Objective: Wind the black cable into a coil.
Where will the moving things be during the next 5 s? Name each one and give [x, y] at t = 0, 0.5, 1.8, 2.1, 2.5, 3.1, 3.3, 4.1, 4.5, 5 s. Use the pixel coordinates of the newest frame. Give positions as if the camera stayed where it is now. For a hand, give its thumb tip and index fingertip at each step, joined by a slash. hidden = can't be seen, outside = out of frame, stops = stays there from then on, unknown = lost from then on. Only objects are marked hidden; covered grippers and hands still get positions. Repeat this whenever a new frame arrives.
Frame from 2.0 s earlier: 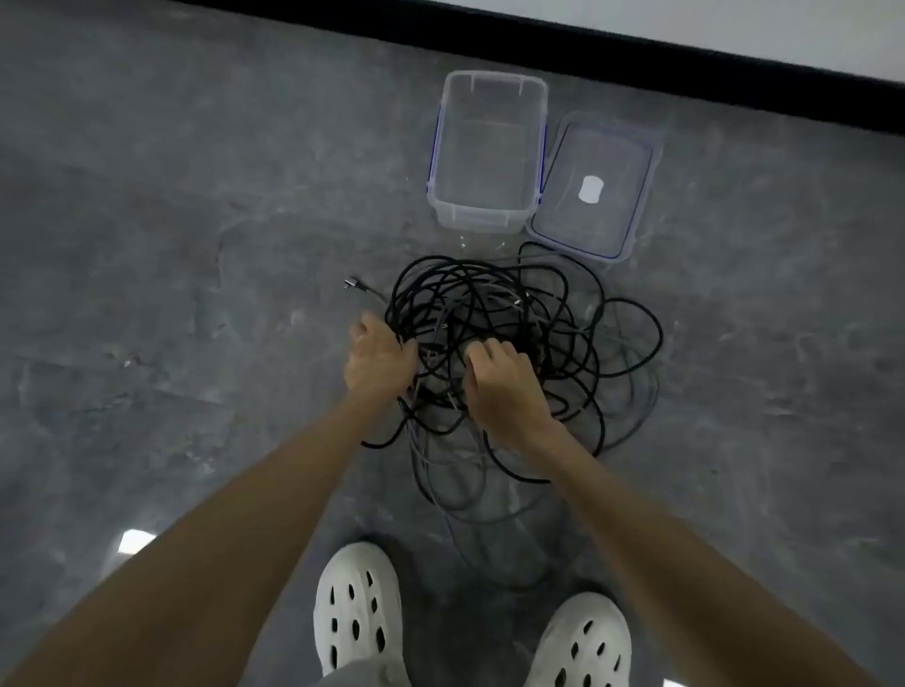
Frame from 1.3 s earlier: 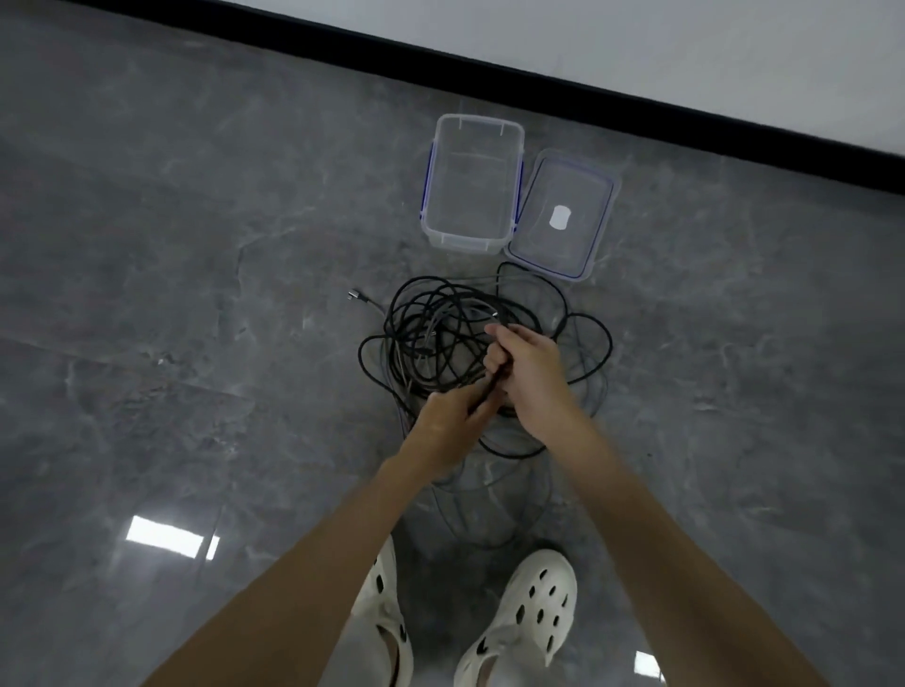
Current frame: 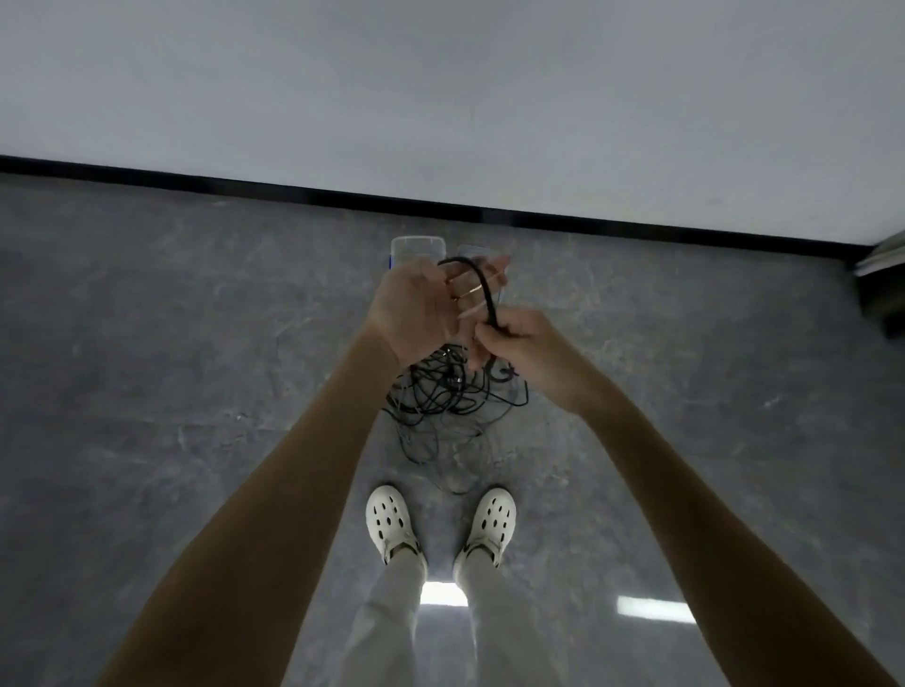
black cable: [474, 347] [501, 349] [487, 347] [467, 328] [475, 337] [461, 340] [472, 345] [472, 341] [485, 326] [482, 327]
left hand: [460, 276]/[501, 269] [508, 366]/[519, 382] [457, 290]/[491, 305] [464, 341]/[479, 363] [467, 227]/[500, 249] [463, 290]/[483, 307] [473, 273]/[494, 290] [471, 287]/[486, 301] [473, 341]/[489, 323] [484, 304]/[494, 314]
right hand: [478, 330]/[464, 341] [518, 285]/[491, 302] [484, 332]/[472, 336] [508, 255]/[489, 254] [460, 364]/[448, 370] [474, 322]/[453, 321] [465, 360]/[456, 363] [456, 361]/[445, 348] [503, 284]/[487, 286] [506, 288]/[489, 283]

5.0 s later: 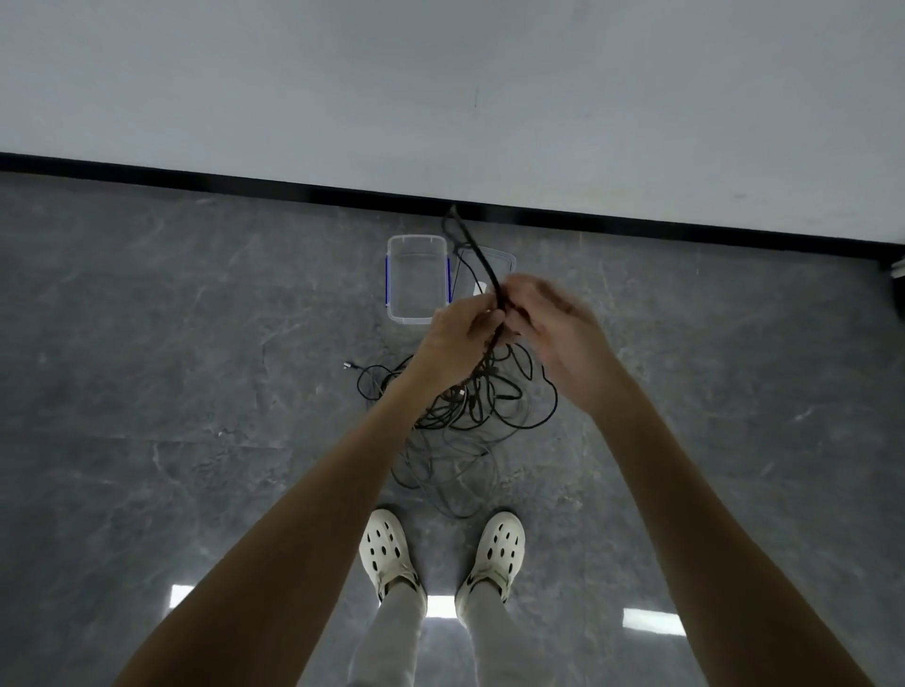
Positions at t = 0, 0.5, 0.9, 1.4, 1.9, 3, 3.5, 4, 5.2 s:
black cable: [492, 340] [512, 327] [501, 335] [513, 351] [501, 324] [480, 330] [480, 336] [494, 346] [520, 320]
left hand: [494, 311]/[507, 323] [491, 257]/[510, 258] [496, 375]/[490, 329] [494, 330]/[493, 367] [468, 298]/[480, 300] [455, 319]/[475, 310] [464, 292]/[483, 280] [494, 280]/[507, 266] [527, 254]/[541, 242]
right hand: [523, 290]/[501, 284] [512, 345]/[504, 361] [533, 265]/[515, 279] [565, 247]/[544, 242] [547, 330]/[519, 325] [662, 310]/[650, 312] [573, 305]/[570, 304] [511, 324]/[485, 324] [519, 341]/[570, 330]

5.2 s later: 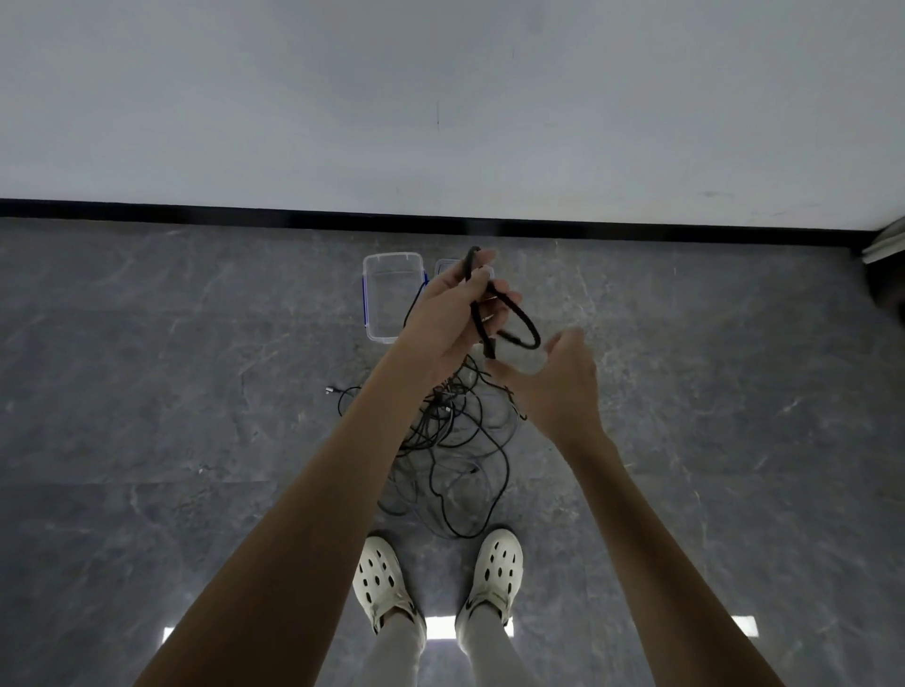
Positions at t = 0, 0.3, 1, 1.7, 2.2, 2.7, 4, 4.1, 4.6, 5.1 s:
black cable: [485, 340] [496, 335] [472, 348] [465, 354] [474, 361] [454, 370] [449, 383] [446, 395] [463, 399] [464, 417]
left hand: [486, 272]/[500, 259] [488, 269]/[499, 270] [489, 283]/[511, 296] [461, 270]/[496, 283] [475, 300]/[503, 328] [437, 259]/[454, 292] [469, 321]/[478, 338] [471, 322]/[487, 335] [474, 367]/[488, 383] [485, 387]/[481, 403]
right hand: [487, 361]/[538, 346] [486, 351]/[477, 358] [459, 366]/[448, 348] [451, 375]/[449, 365] [451, 364]/[448, 361] [535, 398]/[528, 399] [445, 382]/[459, 400] [440, 394]/[455, 408] [469, 393]/[471, 395] [478, 390]/[479, 386]

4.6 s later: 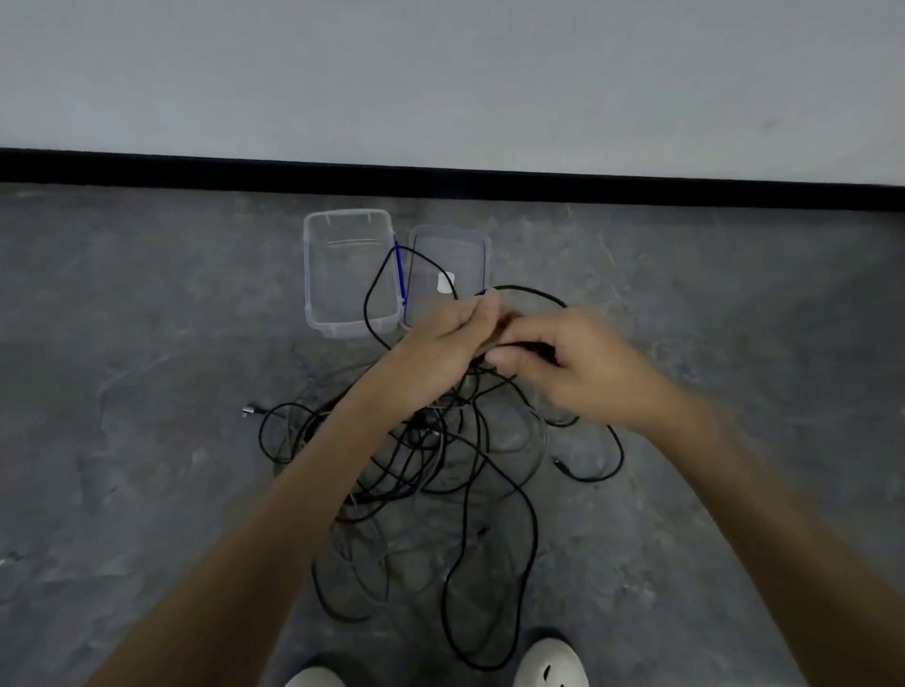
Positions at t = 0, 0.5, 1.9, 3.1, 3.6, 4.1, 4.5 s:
black cable: [474, 371] [473, 420] [416, 369] [452, 388] [425, 370] [416, 367] [432, 356]
left hand: [495, 295]/[524, 336] [513, 351]/[509, 385] [408, 272]/[416, 302] [480, 343]/[464, 384] [427, 278]/[430, 316] [424, 289]/[415, 329] [471, 362]/[434, 376]
right hand: [486, 352]/[489, 362] [500, 358]/[497, 356] [445, 402]/[450, 428] [450, 353]/[444, 374] [424, 377]/[411, 395] [454, 391]/[436, 400] [464, 363]/[486, 383]

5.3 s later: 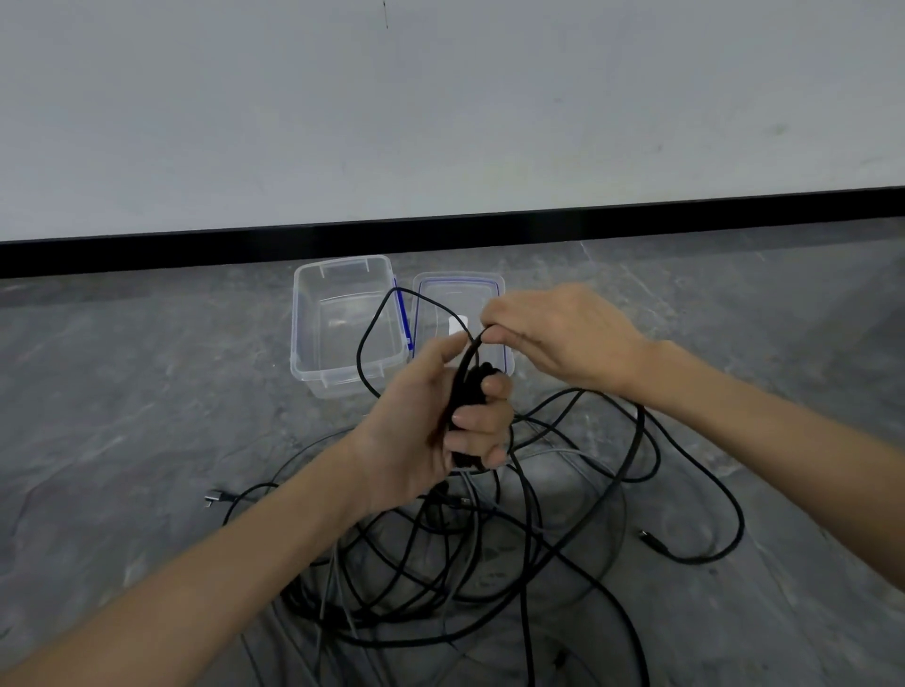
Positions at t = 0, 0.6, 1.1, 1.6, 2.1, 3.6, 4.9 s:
black cable: [471, 397] [466, 402] [420, 337] [425, 386] [467, 410] [402, 310] [472, 395]
left hand: [480, 334]/[491, 393] [478, 297]/[463, 334] [372, 223]/[404, 273] [449, 343]/[448, 417] [440, 320]/[477, 432] [431, 266]/[429, 335] [479, 304]/[500, 389]
right hand: [481, 313]/[490, 323] [476, 359]/[458, 326] [438, 405]/[431, 431] [429, 419]/[467, 430] [442, 335]/[471, 358] [416, 420]/[427, 452] [500, 320]/[491, 340]

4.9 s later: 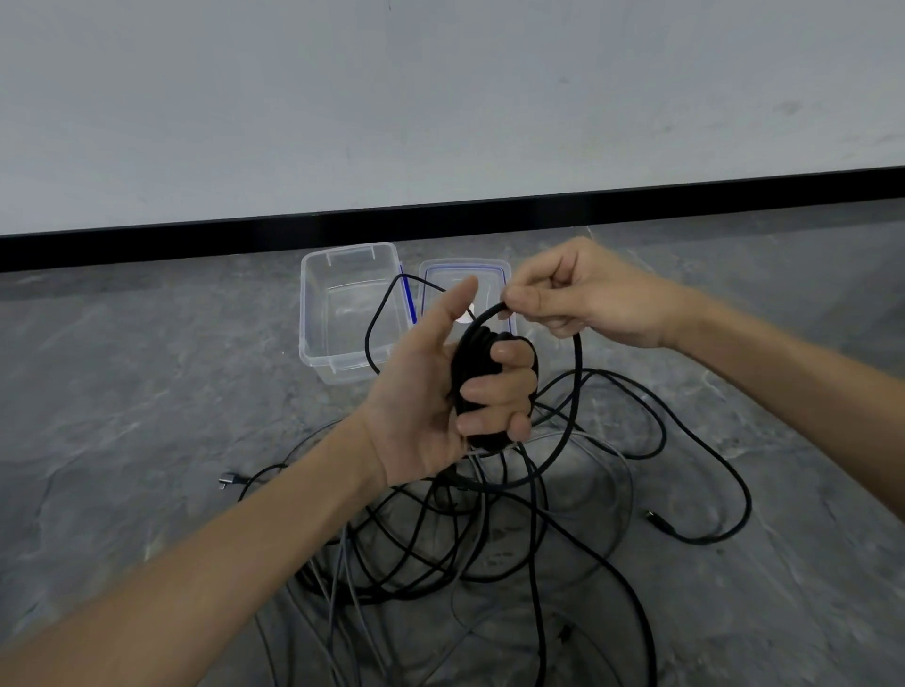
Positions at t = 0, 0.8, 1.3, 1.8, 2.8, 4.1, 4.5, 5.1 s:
black cable: [478, 371] [425, 301] [406, 308] [436, 379] [474, 351] [431, 320] [462, 401] [459, 343]
left hand: [484, 281]/[506, 362] [410, 210]/[426, 249] [390, 221]/[415, 269] [455, 302]/[466, 397] [479, 258]/[490, 328] [485, 288]/[477, 359] [482, 292]/[494, 421] [460, 216]/[472, 322]
right hand: [505, 298]/[497, 319] [454, 387]/[442, 419] [441, 429]/[453, 470] [441, 369]/[482, 391] [495, 372]/[502, 389] [470, 415]/[504, 436] [477, 392]/[509, 403] [493, 343]/[516, 381]

